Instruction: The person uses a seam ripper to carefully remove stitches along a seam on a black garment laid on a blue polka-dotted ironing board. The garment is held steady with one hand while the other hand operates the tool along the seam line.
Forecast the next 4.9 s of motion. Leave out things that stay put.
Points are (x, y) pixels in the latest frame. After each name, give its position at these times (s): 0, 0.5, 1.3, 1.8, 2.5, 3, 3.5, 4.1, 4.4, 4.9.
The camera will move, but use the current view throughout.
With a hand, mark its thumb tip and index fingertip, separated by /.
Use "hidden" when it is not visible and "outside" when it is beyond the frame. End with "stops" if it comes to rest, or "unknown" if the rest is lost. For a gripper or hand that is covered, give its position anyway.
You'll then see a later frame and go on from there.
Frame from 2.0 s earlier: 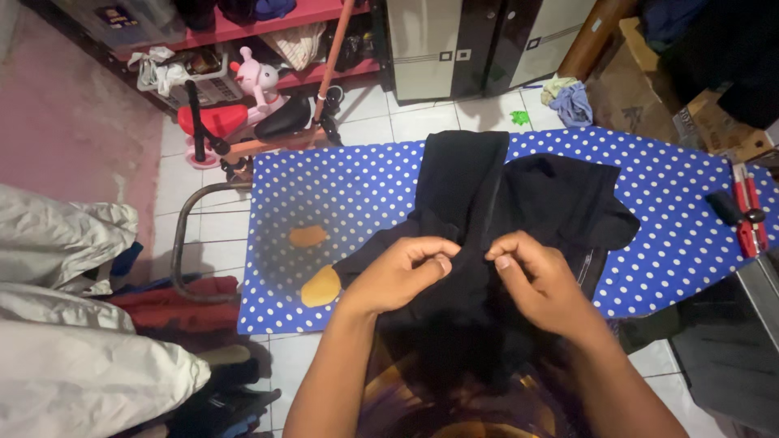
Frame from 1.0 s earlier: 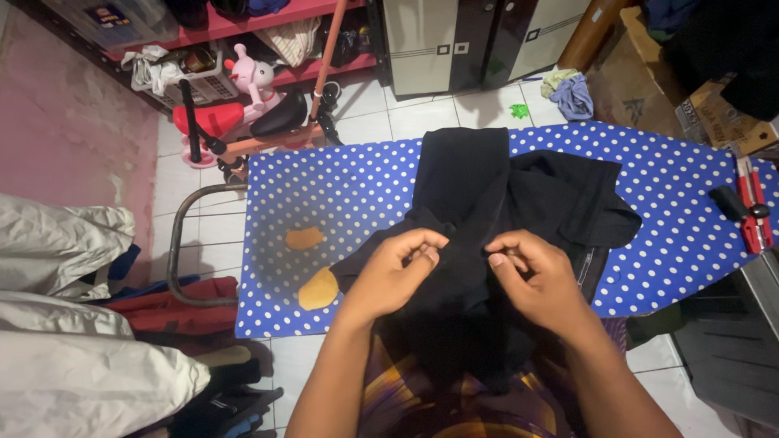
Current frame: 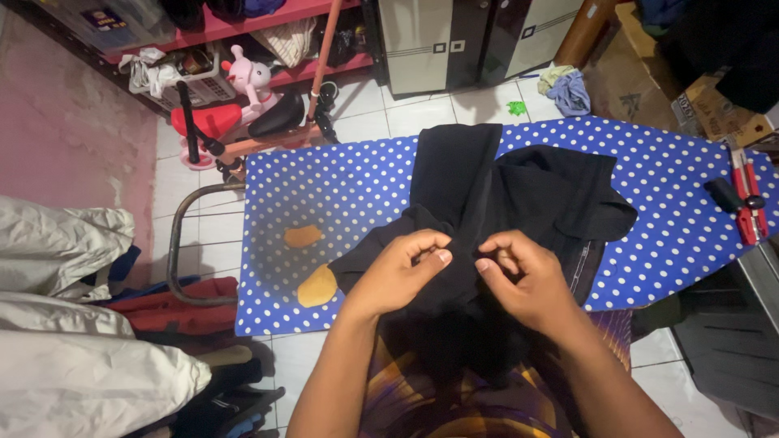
left hand: (450, 256)/(453, 259) (450, 256)/(457, 255) (461, 265)/(461, 263) (460, 265)/(463, 264) (454, 259)/(466, 260) (458, 263)/(462, 265) (463, 259)/(463, 267) (465, 261)/(465, 263) stops
right hand: (482, 263)/(486, 250) (497, 254)/(493, 250) (491, 266)/(482, 258) (490, 266)/(482, 258) (499, 253)/(498, 245) (489, 266)/(485, 259) stops

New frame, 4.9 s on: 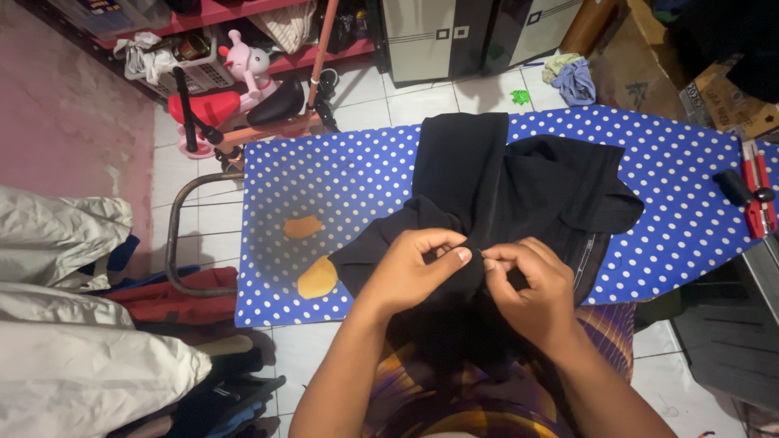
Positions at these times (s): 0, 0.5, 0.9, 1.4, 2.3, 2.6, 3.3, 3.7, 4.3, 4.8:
black garment: (481, 232) (481, 232) (481, 232) (481, 232) (482, 232) (487, 230) (494, 227) (504, 226) (456, 230) (399, 247)
left hand: (469, 256)/(470, 253) (470, 255)/(471, 254) (471, 255)/(468, 251) (477, 254)/(472, 250) (483, 249)/(476, 238) (482, 242)/(472, 234) (473, 238)/(464, 236) (462, 234)/(456, 236) (452, 246)/(443, 239) (419, 251)/(410, 246)
right hand: (489, 257)/(490, 253) (492, 252)/(489, 247) (491, 256)/(485, 253) (488, 258)/(489, 251) (494, 254)/(493, 255) (529, 230)/(529, 225) (530, 223)/(536, 214) (540, 223)/(546, 217) (602, 196)/(614, 190) (586, 155)/(589, 154)

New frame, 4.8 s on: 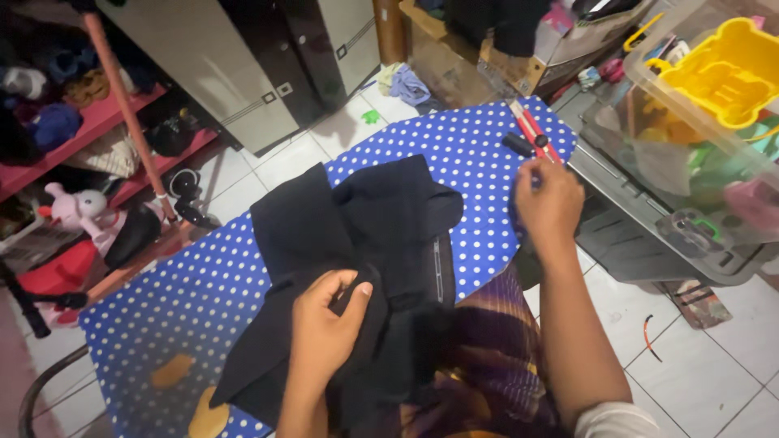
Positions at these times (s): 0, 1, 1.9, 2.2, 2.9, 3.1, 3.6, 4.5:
black garment: (347, 282) (401, 274) (432, 273) (433, 263) (433, 263) (433, 263) (433, 263) (428, 268)
red utility knife: (533, 133) (566, 182) (466, 295) (441, 291) (434, 282) (433, 282) (435, 282) (469, 249)
left hand: (366, 284)/(359, 279) (388, 280)/(390, 279) (425, 283)/(412, 256) (421, 272)/(422, 269) (393, 247)/(392, 250) (391, 247)/(393, 247) (395, 250)/(392, 253) (422, 281)/(410, 263)
right hand: (523, 170)/(526, 169) (574, 207)/(579, 170) (470, 286)/(461, 291) (443, 302)/(438, 301) (460, 317)/(450, 296) (459, 315)/(452, 296) (451, 310)/(471, 294) (468, 256)/(469, 231)

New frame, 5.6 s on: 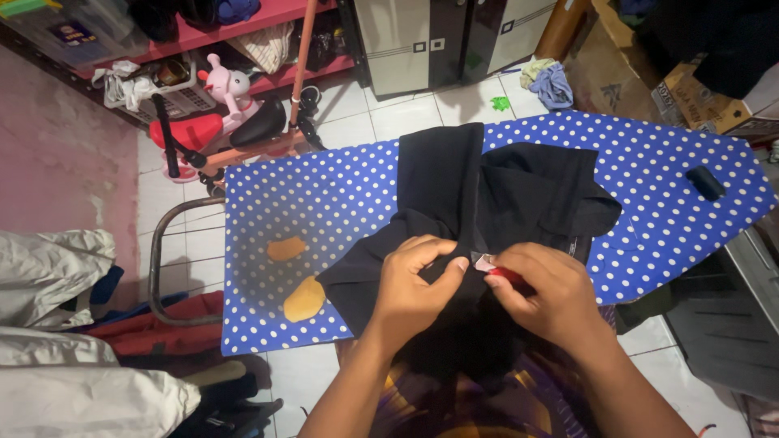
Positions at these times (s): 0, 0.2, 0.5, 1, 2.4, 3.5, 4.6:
red utility knife: (502, 273) (502, 272) (501, 272) (546, 245) (499, 252) (494, 250) hidden
left hand: (462, 262)/(460, 251) (464, 263)/(460, 251) (467, 263)/(463, 254) (464, 262)/(459, 260) (462, 258)/(461, 263) (464, 262)/(466, 257) (478, 264)/(481, 261)
right hand: (488, 275)/(500, 261) (488, 276)/(500, 262) (485, 273)/(499, 261) (531, 236)/(540, 228) (500, 243)/(499, 239) (490, 245)/(490, 240) (490, 253)/(504, 274)

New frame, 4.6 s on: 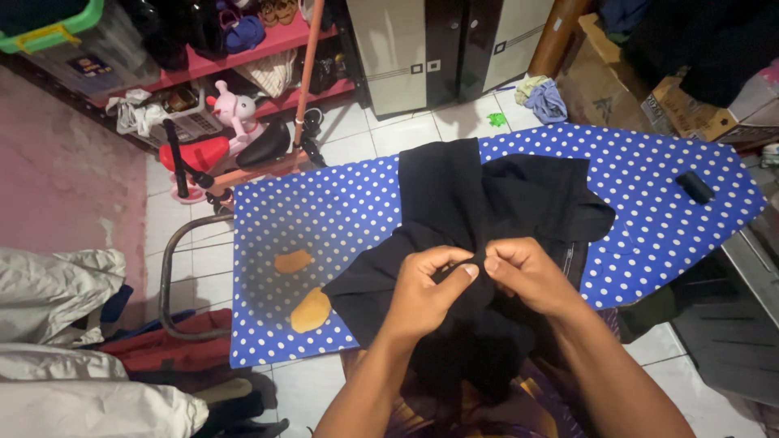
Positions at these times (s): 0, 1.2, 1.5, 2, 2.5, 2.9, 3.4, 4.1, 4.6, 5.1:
red utility knife: hidden (512, 256) (512, 258) (513, 256) (512, 260) (512, 261) (515, 263) (495, 275) (504, 287) (516, 289)
right hand: (487, 259)/(502, 280) (491, 251)/(494, 243) (492, 252)/(492, 247) (494, 253)/(495, 249) (493, 255)/(498, 248) (493, 255)/(497, 248) (490, 263)/(493, 255) (490, 262)/(492, 282) (494, 267)/(495, 288) (504, 273)/(510, 299)

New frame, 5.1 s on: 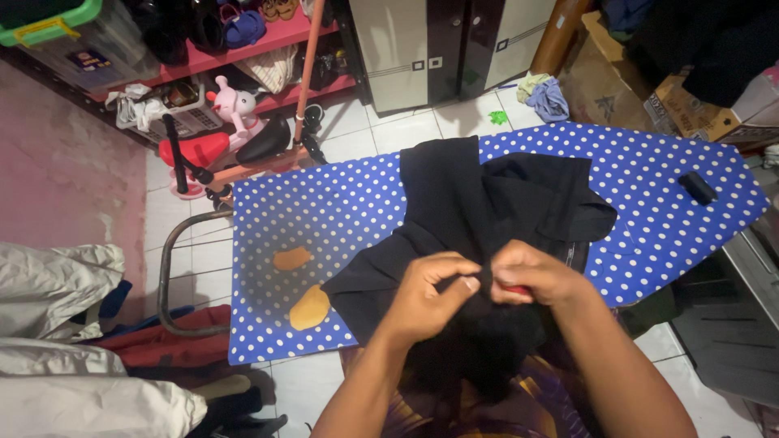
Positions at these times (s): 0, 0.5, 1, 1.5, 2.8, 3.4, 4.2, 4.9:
red utility knife: (515, 288) (511, 263) (512, 263) (509, 267) (514, 272) (495, 276) (504, 299) (527, 263)
left hand: (475, 282)/(478, 277) (465, 274)/(464, 275) (466, 276)/(467, 275) (466, 280)/(471, 274) (468, 277)/(470, 278) (471, 277)/(475, 277) (480, 298)/(486, 294) (460, 279)/(460, 277)
right hand: (503, 272)/(509, 299) (493, 261)/(494, 262) (492, 259)/(492, 253) (486, 268)/(488, 269) (490, 268)/(497, 262) (488, 268)/(487, 285) (499, 293)/(507, 313) (511, 266)/(508, 261)

